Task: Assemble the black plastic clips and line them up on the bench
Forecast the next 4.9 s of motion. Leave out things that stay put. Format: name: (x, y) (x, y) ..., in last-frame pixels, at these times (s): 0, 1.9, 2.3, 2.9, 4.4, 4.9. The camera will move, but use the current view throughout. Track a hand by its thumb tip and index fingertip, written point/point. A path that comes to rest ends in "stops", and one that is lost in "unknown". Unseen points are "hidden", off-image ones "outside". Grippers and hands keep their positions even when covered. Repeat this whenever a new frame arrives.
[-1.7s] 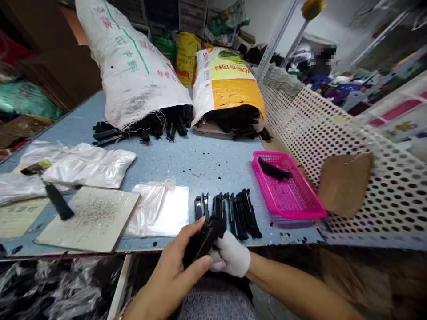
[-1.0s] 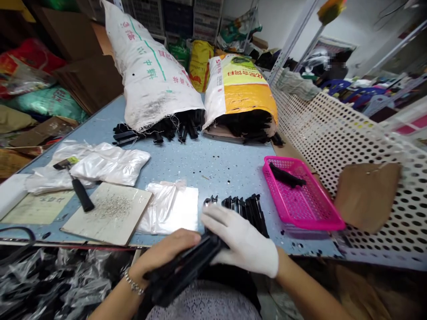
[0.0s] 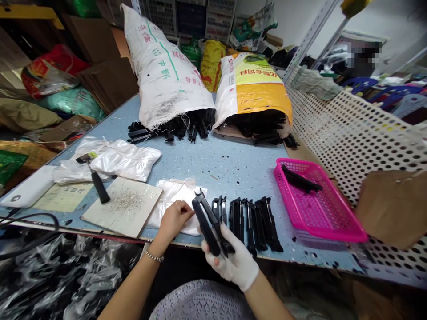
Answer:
black plastic clip: (211, 226) hidden (117, 261) hidden hidden hidden
black plastic clip: (220, 210) (227, 207) (212, 198) (221, 195) (216, 226) hidden
black plastic clip: (236, 219) (236, 219) (236, 219) (236, 219) (236, 219) (247, 202)
clear plastic bag: (183, 206) hidden (122, 263) hidden hidden hidden
clear plastic bag: hidden hidden hidden (183, 202) (211, 214) hidden
right hand: (221, 223)/(204, 234) (218, 206)/(227, 195) (207, 195)/(206, 188) (223, 212)/(230, 193) unknown

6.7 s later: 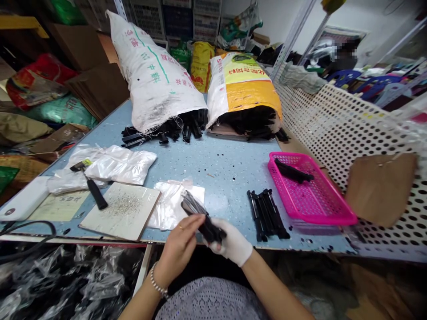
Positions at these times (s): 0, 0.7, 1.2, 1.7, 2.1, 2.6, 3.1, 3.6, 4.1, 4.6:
black plastic clip: (204, 221) (214, 225) (194, 244) hidden hidden hidden hidden hidden hidden hidden
black plastic clip: (258, 215) (258, 215) (258, 215) (258, 207) (241, 217) (219, 219) (211, 219) (208, 213) hidden hidden
black plastic clip: (274, 213) (274, 213) (274, 213) (274, 213) (274, 213) (274, 213) (274, 213) (274, 213) (291, 223) (235, 209)
clear plastic bag: (191, 206) (202, 208) (189, 231) hidden hidden hidden hidden hidden hidden hidden
clear plastic bag: hidden hidden hidden hidden (184, 201) (183, 201) (184, 203) (207, 207) hidden hidden
left hand: (190, 229)/(202, 214) (186, 227)/(198, 208) (181, 265)/(191, 244) unknown
right hand: (214, 216)/(206, 229) (222, 219)/(211, 238) (214, 255)/(207, 235) (247, 224)/(254, 211) (249, 229)/(252, 217) (225, 218)/(216, 228) (222, 218)/(204, 232) (212, 217)/(206, 223) (250, 204)/(254, 192) (240, 230)/(241, 222)

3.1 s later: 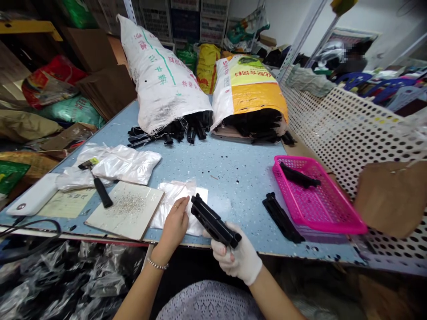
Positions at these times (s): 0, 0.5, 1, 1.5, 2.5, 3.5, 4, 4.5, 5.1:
black plastic clip: (282, 218) (282, 218) (296, 230) (239, 212) (206, 228) hidden hidden hidden hidden
yellow and white woven sack: (249, 92) (249, 92) (249, 92) (249, 92) (249, 92) (249, 92) (252, 86) (243, 81) (246, 101)
clear plastic bag: (187, 204) (211, 210) hidden hidden hidden hidden hidden hidden hidden
left hand: (183, 212)/(190, 198) (208, 249)/(221, 226) unknown
right hand: (225, 222)/(207, 235) (216, 221)/(209, 226) (254, 209)/(259, 196) (243, 234)/(244, 226) (215, 224)/(207, 241) (233, 216)/(228, 213) (271, 95)/(270, 95) (264, 81)/(261, 76) (269, 120)/(266, 119)

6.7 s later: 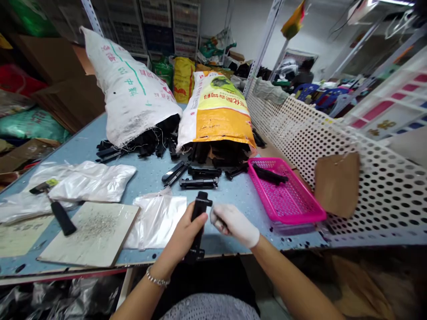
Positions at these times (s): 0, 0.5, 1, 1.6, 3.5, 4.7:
black plastic clip: (198, 227) (194, 222) (194, 219) (187, 227) (225, 231) (225, 231)
black plastic clip: (199, 184) (199, 184) (199, 184) (199, 184) (187, 204) (193, 219)
left hand: (205, 213)/(204, 212) (201, 205)/(199, 206) (202, 213)/(198, 205) (195, 213)/(194, 212) (187, 197)/(176, 187) (194, 230)/(190, 203)
right hand: (212, 210)/(214, 228) (202, 240)/(209, 258) (195, 250)/(204, 264) (190, 255)/(202, 271) (200, 210)/(198, 206) (200, 219)/(211, 217)

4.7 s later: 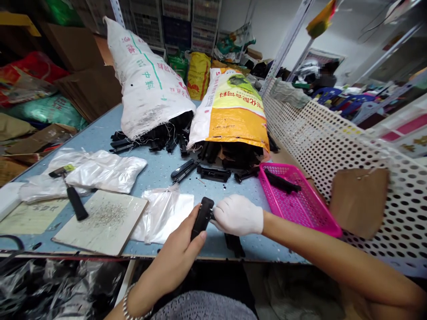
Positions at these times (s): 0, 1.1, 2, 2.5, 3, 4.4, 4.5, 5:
black plastic clip: (202, 220) (195, 218) (234, 230) stops
black plastic clip: (214, 173) (214, 173) (201, 208) (206, 214) (203, 219) (231, 239) stops
black plastic clip: (247, 174) (247, 174) (247, 174) (247, 174) (247, 174) (206, 221) (207, 222) (201, 226)
left hand: (203, 233)/(200, 205) (197, 211)/(194, 199) (199, 200)/(198, 186) (208, 220)/(201, 198) (205, 213)/(199, 197) (211, 214)/(210, 221) (210, 210)/(211, 219) (201, 213)/(200, 210)
right hand: (209, 222)/(220, 221) (200, 248)/(208, 245) (216, 201)/(206, 209) (211, 208)/(217, 204) (199, 256)/(209, 258) (215, 202)/(219, 206) (217, 197)/(219, 208) (202, 249)/(208, 251)

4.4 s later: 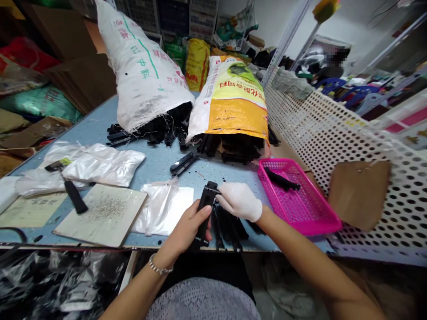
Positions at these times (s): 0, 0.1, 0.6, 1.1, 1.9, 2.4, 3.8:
black plastic clip: (206, 213) (206, 215) (201, 218) (220, 216) (216, 226) stops
black plastic clip: (184, 164) (184, 164) (184, 164) (181, 166) (185, 198) (187, 215) (217, 215)
clear plastic bag: hidden hidden hidden hidden (158, 207) (158, 207) (170, 204)
left hand: (211, 207)/(210, 214) (210, 203)/(211, 212) (201, 206)/(200, 203) (217, 210)/(214, 196) (193, 199)/(194, 185) (195, 204)/(194, 205) (182, 209)/(182, 213)
right hand: (215, 195)/(219, 199) (217, 190)/(219, 201) (202, 241)/(208, 242) (196, 169)/(187, 161) (205, 206)/(198, 211) (199, 198)/(201, 207) (227, 222)/(218, 233)

